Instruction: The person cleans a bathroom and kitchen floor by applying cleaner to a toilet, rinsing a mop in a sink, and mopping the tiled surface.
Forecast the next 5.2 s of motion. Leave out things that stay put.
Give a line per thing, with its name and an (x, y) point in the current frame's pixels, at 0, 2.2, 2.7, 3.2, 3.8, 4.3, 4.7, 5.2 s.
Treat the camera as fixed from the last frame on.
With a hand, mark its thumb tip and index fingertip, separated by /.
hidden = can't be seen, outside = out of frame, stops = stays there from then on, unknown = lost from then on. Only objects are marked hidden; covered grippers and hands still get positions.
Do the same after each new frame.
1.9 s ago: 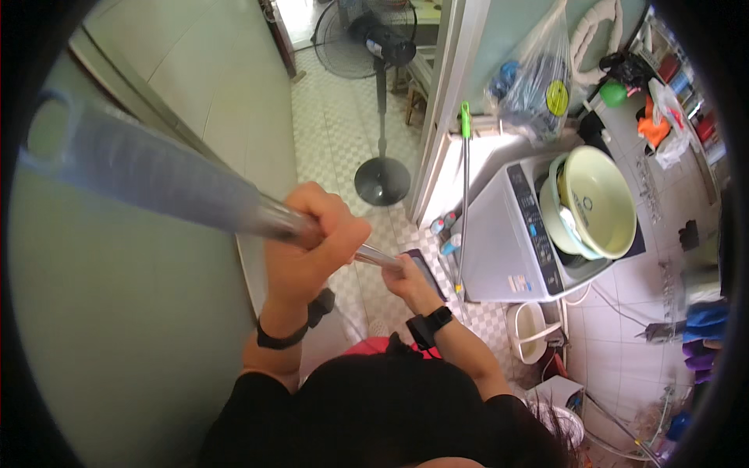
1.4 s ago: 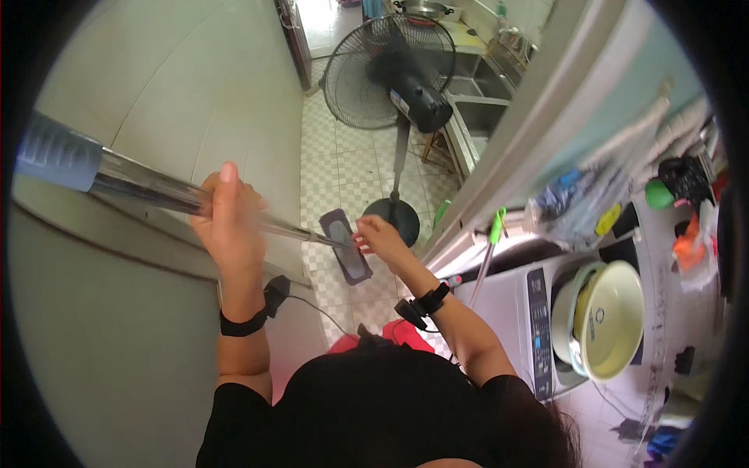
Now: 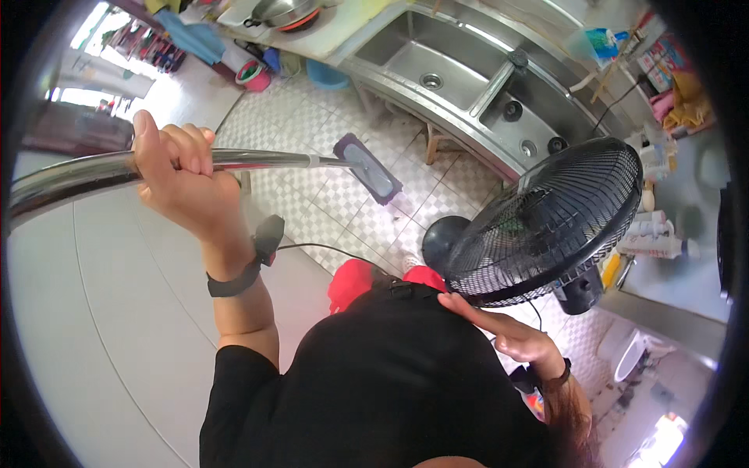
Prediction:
flat mop with purple pad and steel pole: (275, 159) hidden outside (329, 15) outside outside outside outside
right hand: (498, 349)/(454, 298) outside outside (397, 19)/(402, 16) (389, 32)/(390, 27) outside/(343, 4) (335, 3)/(340, 7) outside/(345, 5)

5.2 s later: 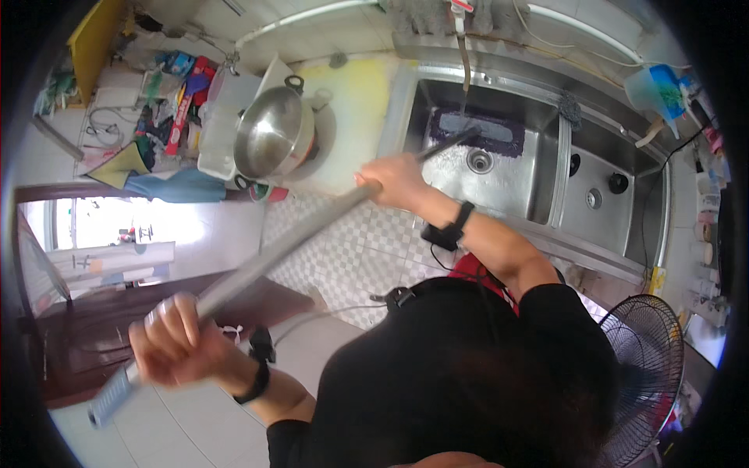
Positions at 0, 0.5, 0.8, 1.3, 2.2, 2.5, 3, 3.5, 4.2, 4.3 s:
flat mop with purple pad and steel pole: (348, 201) (327, 198) (336, 254) (374, 253) (414, 275) (432, 216) (415, 211) (391, 240) (377, 193) (377, 190)
left hand: (142, 357)/(171, 371) (130, 331)/(158, 335) (118, 413)/(144, 423) (158, 448)/(180, 437) outside/(210, 459) (242, 417)/(254, 391) (262, 417)/(273, 388) outside outside/(179, 455) (170, 463)/(183, 447)
right hand: (361, 182)/(382, 190) (357, 180)/(377, 180) (348, 234)/(364, 234) (372, 226)/(382, 231) (406, 238)/(421, 239) (423, 185)/(436, 188) (474, 140)/(469, 143) (447, 132)/(440, 141) (425, 122)/(425, 126) (423, 122)/(423, 126)

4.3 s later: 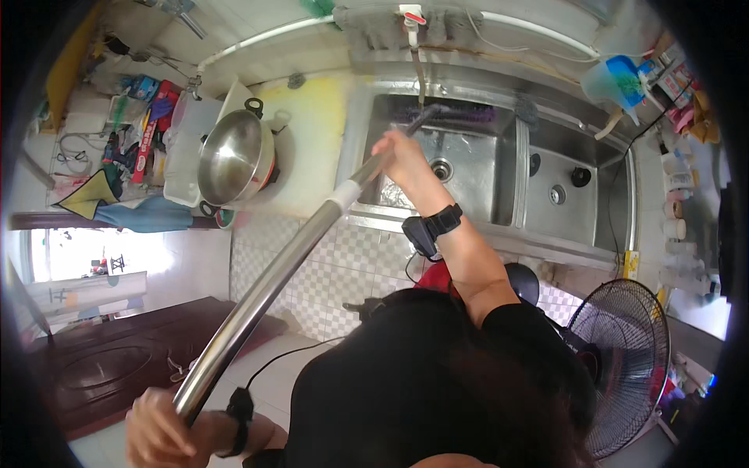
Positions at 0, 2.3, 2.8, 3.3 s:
flat mop with purple pad and steel pole: (339, 201) (305, 119) (328, 95) (384, 99)
right hand: (385, 133)/(385, 137) (361, 109)/(359, 114) (378, 106)/(370, 112) (388, 129)/(385, 131)

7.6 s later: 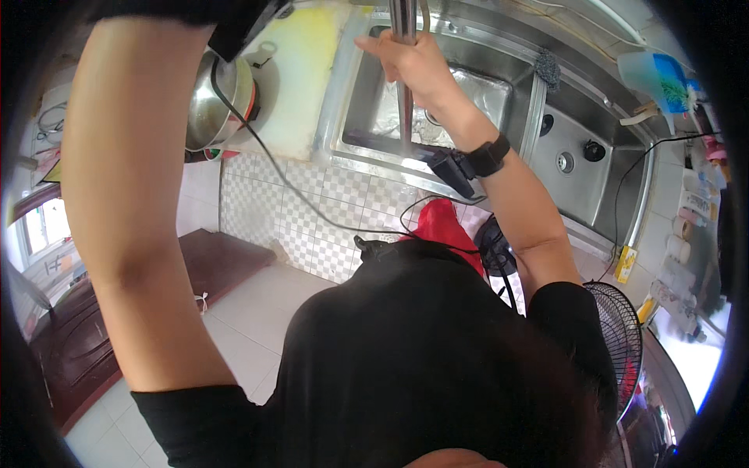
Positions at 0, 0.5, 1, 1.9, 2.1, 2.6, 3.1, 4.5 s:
flat mop with purple pad and steel pole: (404, 23) (429, 18) (405, 15) (309, 102) (303, 150) (315, 153) (274, 149) (306, 88)
right hand: (361, 44)/(390, 66) (393, 32)/(423, 47) (378, 48)/(395, 64) (377, 97)/(382, 97) (375, 112)/(379, 109) (377, 109)/(382, 109) (359, 103)/(369, 102) (377, 94)/(384, 94)

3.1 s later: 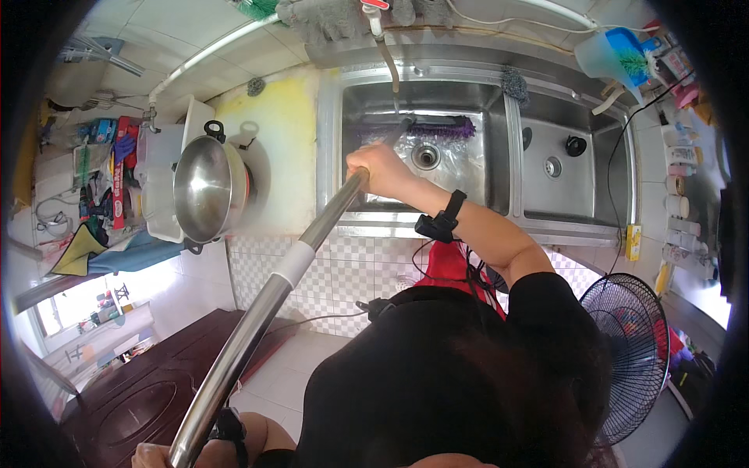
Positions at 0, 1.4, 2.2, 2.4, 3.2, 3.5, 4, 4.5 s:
flat mop with purple pad and steel pole: (298, 257) (306, 181) (318, 218) (319, 233) (310, 396) (304, 416) (294, 429) (290, 443)
right hand: (354, 177)/(363, 174) (366, 160)/(373, 158) (378, 14)/outside (348, 25)/outside (340, 304)/(358, 293) (329, 337)/(345, 325) (319, 357)/(341, 347) (309, 379)/(331, 365)

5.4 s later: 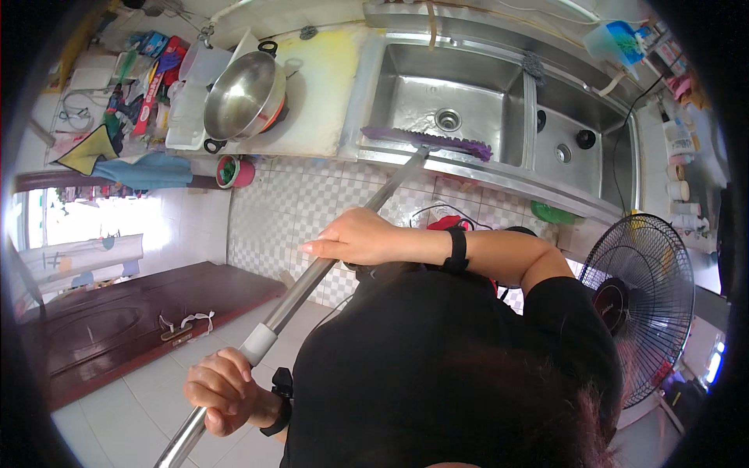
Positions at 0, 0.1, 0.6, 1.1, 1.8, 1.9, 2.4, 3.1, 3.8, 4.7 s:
flat mop with purple pad and steel pole: (267, 333) (267, 333) (273, 340) (280, 343) (276, 342) (277, 339) (277, 339) (294, 328) (287, 357) (271, 377)
left hand: (212, 409)/(226, 406) (216, 414)/(229, 407) (228, 424)/(238, 415) (247, 433)/(250, 423) (239, 430)/(243, 421) (240, 429)/(244, 421) (240, 442)/(244, 427) outside/(274, 458) outside outside
right hand: (308, 250)/(332, 257) (309, 251)/(329, 257) (319, 254)/(333, 258) (327, 253)/(343, 255) (374, 161)/(385, 162) (404, 149)/(420, 157) (420, 146)/(434, 159) (412, 146)/(408, 149) (403, 138)/(405, 141) (414, 159)/(419, 169)

